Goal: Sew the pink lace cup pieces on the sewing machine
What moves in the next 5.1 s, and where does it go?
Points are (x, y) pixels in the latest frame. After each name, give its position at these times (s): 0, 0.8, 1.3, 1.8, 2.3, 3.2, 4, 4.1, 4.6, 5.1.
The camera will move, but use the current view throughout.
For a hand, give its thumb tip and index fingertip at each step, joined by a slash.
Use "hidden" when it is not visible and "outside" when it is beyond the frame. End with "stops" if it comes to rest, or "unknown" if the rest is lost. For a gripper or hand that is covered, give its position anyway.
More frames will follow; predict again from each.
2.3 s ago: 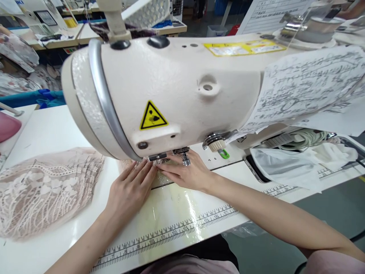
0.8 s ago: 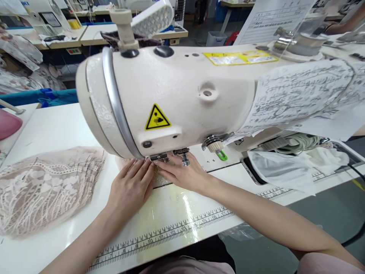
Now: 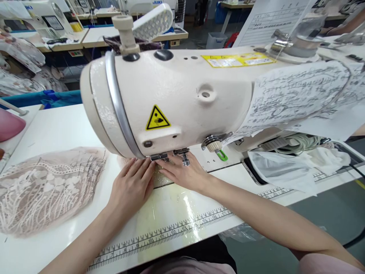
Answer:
pink lace cup piece: (149, 171) (129, 149) (128, 156) (128, 156) (128, 156) hidden hidden hidden hidden hidden
pink lace cup piece: (51, 188) (51, 188) (48, 189) (86, 202) (146, 196) (153, 176) (151, 174) (151, 174) (143, 176) (144, 174)
left hand: (153, 176)/(156, 161) (140, 152)/(141, 152) (71, 205)/(65, 184) (126, 204)/(115, 189) (171, 206)/(172, 185) (154, 176)/(158, 159) (154, 175)/(158, 159) (155, 176)/(159, 160) (134, 208)/(139, 202) (147, 187)/(145, 180)
right hand: (160, 169)/(156, 158) (163, 164)/(160, 156) (161, 165)/(162, 163) (163, 162)/(161, 158) (176, 161)/(164, 167) (167, 162)/(162, 163) unknown

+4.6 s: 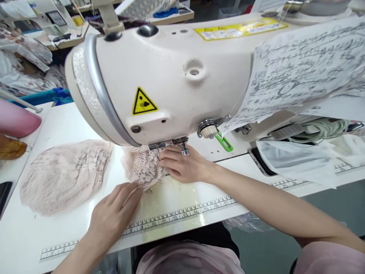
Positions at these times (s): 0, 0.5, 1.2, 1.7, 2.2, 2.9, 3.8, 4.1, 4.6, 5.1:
pink lace cup piece: (145, 166) (146, 164) (144, 164) (151, 165) (151, 162) (153, 167) (153, 166) stops
left hand: (136, 194)/(141, 189) (148, 175)/(146, 169) (140, 194)/(140, 190) (151, 173)/(154, 169) (149, 171)/(156, 172) (154, 172)/(159, 154) (153, 169)/(160, 151) (155, 169)/(160, 152) (153, 166)/(160, 151) (151, 168)/(160, 155)
right hand: (168, 164)/(161, 166) (163, 164)/(165, 166) (158, 172)/(166, 167) (166, 163)/(167, 166) (168, 160)/(165, 165) (162, 163)/(163, 166) (168, 153)/(166, 159) (169, 151)/(168, 159) (168, 153)/(166, 157) (167, 153)/(164, 156)

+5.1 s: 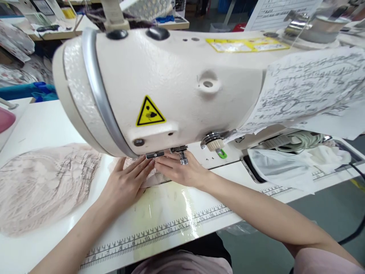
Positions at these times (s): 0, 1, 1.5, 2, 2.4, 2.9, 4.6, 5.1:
pink lace cup piece: (149, 172) (147, 172) (148, 171) (150, 170) (150, 171) (151, 171) (140, 169) (147, 175)
left hand: (145, 176)/(156, 162) (146, 175)/(151, 158) (148, 174)/(152, 159) (149, 174)/(153, 158) (148, 174)/(157, 164) (145, 172)/(150, 166) (146, 185)/(148, 189) (153, 187)/(156, 160)

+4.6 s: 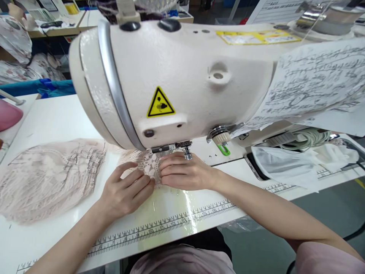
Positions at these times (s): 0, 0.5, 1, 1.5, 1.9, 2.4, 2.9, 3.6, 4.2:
pink lace cup piece: (145, 164) (151, 170) (149, 172) (149, 173) (150, 173) (152, 170) (152, 164) stops
left hand: (151, 180)/(152, 184) (157, 182)/(159, 155) (152, 178)/(159, 157) (151, 176)/(159, 156) (152, 175)/(159, 154) (155, 174)/(160, 154) (154, 173)/(161, 155) (154, 171)/(161, 159) (151, 168)/(154, 158)

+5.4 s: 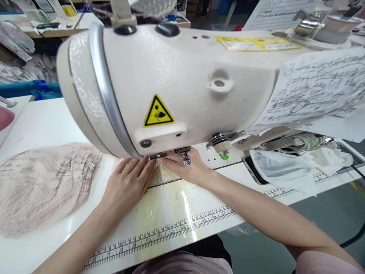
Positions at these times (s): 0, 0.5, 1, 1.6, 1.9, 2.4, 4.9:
pink lace cup piece: (145, 165) (143, 163) (146, 165) (148, 166) (148, 165) (148, 165) (124, 156)

